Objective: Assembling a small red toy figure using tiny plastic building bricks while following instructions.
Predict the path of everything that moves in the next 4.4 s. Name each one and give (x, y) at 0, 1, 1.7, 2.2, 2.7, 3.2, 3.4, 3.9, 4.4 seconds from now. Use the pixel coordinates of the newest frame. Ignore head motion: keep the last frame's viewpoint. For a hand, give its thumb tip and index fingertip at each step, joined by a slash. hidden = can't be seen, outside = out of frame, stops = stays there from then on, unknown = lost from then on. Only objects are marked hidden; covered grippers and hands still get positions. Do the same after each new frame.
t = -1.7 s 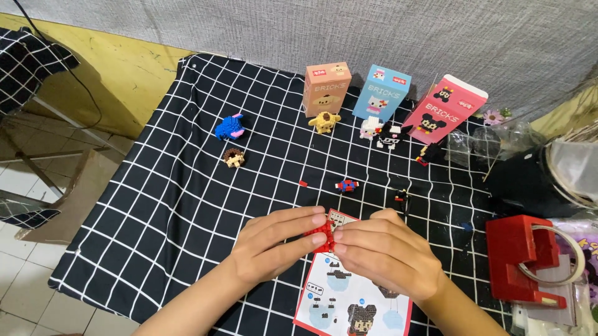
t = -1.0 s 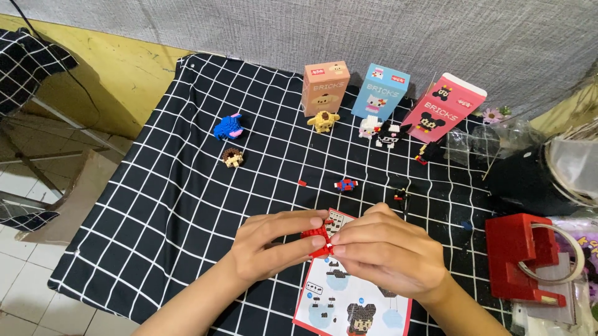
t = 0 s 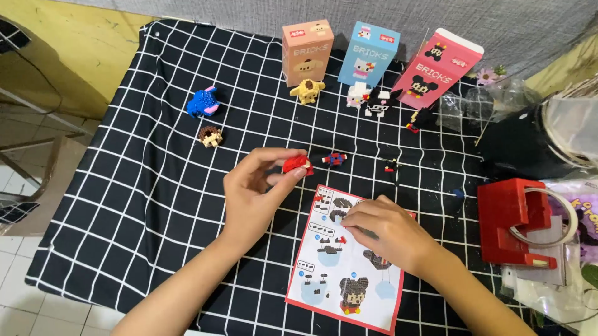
red brick figure head: (297, 166) (313, 199) (322, 221) (326, 233) (326, 243) (327, 244) (327, 246) (331, 243) (334, 254)
left hand: (305, 172)/(295, 151) (319, 203)/(314, 193) (321, 224)/(316, 216) (323, 242)/(323, 235) (320, 252)/(321, 253) (324, 252)/(321, 255) (324, 255)/(324, 257) (322, 252)/(324, 251) (321, 261)/(322, 261)
right hand: (350, 225)/(350, 229) (340, 213)/(340, 205) (336, 233)/(335, 226) (341, 248)/(341, 244) (365, 290)/(339, 260) (364, 296)/(341, 262) (362, 296)/(342, 263) (349, 264)/(348, 260) (355, 282)/(348, 272)

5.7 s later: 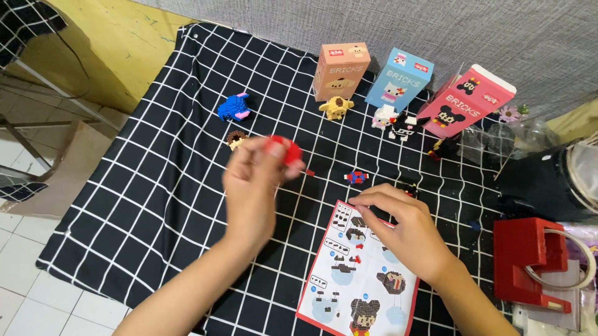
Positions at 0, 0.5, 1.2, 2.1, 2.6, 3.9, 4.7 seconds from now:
red brick figure head: (284, 150) (297, 153) (350, 205) (352, 213) (352, 216) (353, 215) (364, 271)
tiny red brick: (310, 173) (338, 188) (388, 216) hidden hidden hidden hidden
left hand: (278, 150)/(277, 145) (296, 151)/(289, 142) (356, 216)/(353, 186) (357, 221)/(357, 200) (357, 229)/(357, 203) (353, 225)/(354, 196) (361, 276)/(362, 275)
right hand: (359, 211)/(351, 203) (310, 180)/(308, 181) (383, 223)/(381, 206) (368, 224)/(369, 206) (365, 229)/(370, 213) (368, 225)/(371, 207) (374, 285)/(383, 268)

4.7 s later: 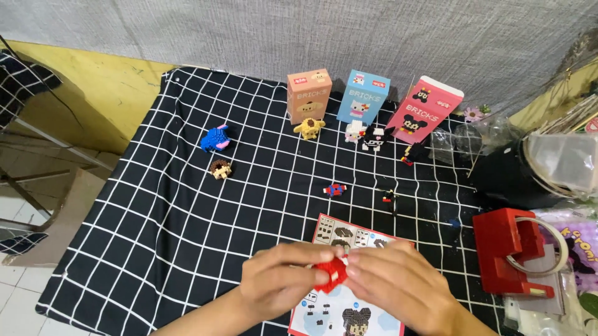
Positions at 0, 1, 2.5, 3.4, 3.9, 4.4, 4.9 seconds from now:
red brick figure head: (331, 273) (329, 273) (340, 251) (288, 195) (307, 199) (316, 209) (320, 211)
left hand: (329, 278)/(327, 276) (324, 274)/(319, 273) (348, 258)/(359, 249) (294, 190)/(310, 198) (298, 193)/(320, 185) (305, 201)/(330, 195) (306, 205)/(331, 200)
right hand: (346, 286)/(346, 267) (332, 280)/(345, 264) (350, 256)/(335, 243) (383, 257)/(368, 246) (344, 269)/(343, 276) (361, 265)/(349, 277) (360, 265)/(349, 277)

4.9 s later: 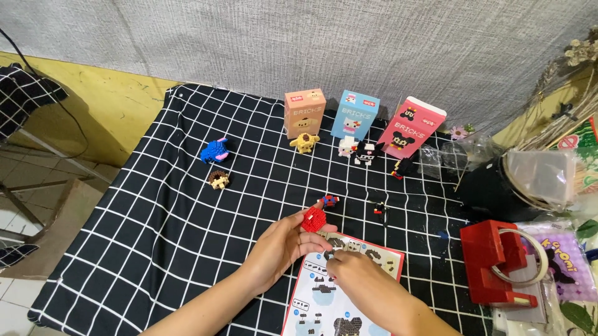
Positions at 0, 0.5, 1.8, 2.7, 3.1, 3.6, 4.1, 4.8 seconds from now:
red brick figure head: (314, 219) (315, 220) (304, 209) (311, 217) (341, 267) (337, 262) (336, 257) (339, 261)
tiny red brick: (334, 278) (334, 278) hidden hidden hidden hidden (366, 255) hidden
left hand: (301, 213)/(325, 209) (302, 213)/(327, 217) (310, 222)/(307, 191) (315, 227)/(315, 201) (340, 281)/(356, 262) (337, 278)/(347, 243) (332, 271)/(342, 233) (329, 223)/(329, 195)
right hand: (352, 275)/(342, 287) (338, 275)/(345, 286) (367, 278)/(343, 286) (356, 292)/(336, 287) (373, 299)/(349, 279) (374, 270)/(360, 257) (373, 270)/(367, 253) (370, 272)/(362, 262)

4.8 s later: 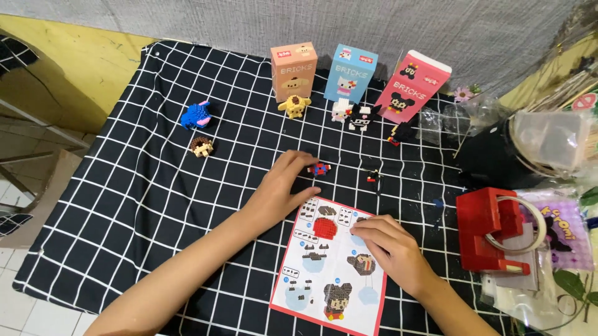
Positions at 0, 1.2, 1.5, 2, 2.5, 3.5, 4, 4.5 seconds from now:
red and blue brick figure body: (320, 169) (358, 209) (368, 230) (369, 235) (370, 244) (368, 233) stops
left hand: (319, 191)/(319, 161) (351, 217)/(359, 202) (360, 253)/(375, 219) (359, 248)/(369, 225) (360, 259)/(372, 231) (367, 247)/(362, 233) (366, 247)/(375, 228) (364, 241)/(373, 226)
right hand: (361, 240)/(352, 230) (367, 237)/(383, 203) (369, 242)/(377, 222) (367, 249)/(378, 230) (367, 259)/(380, 241) (373, 246)/(376, 232) (373, 250)/(375, 238) (372, 246)/(375, 233)

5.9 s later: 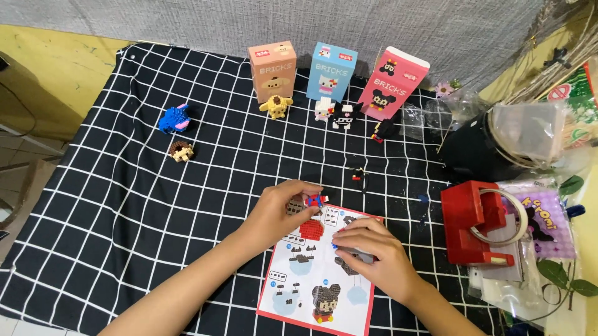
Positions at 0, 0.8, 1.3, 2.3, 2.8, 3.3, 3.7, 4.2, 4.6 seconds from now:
red brick figure head: (311, 230) (313, 234) (333, 232) (341, 232) (349, 244) stops
red and blue brick figure body: (315, 200) (326, 209) stops
left hand: (318, 210)/(323, 188) (306, 244)/(318, 229) (329, 244)/(341, 221) (340, 248)/(353, 224) (345, 266)/(359, 232) (348, 261)/(361, 234) (352, 261)/(363, 234) (353, 260)/(364, 234) (352, 256)/(364, 232)
right hand: (336, 256)/(331, 243) (341, 242)/(338, 234) (360, 245)/(353, 234) (357, 253)/(353, 240) (374, 254)/(372, 248) (368, 250)/(365, 243) (365, 249)/(358, 241) (364, 247)/(361, 241) (360, 249)/(362, 236)

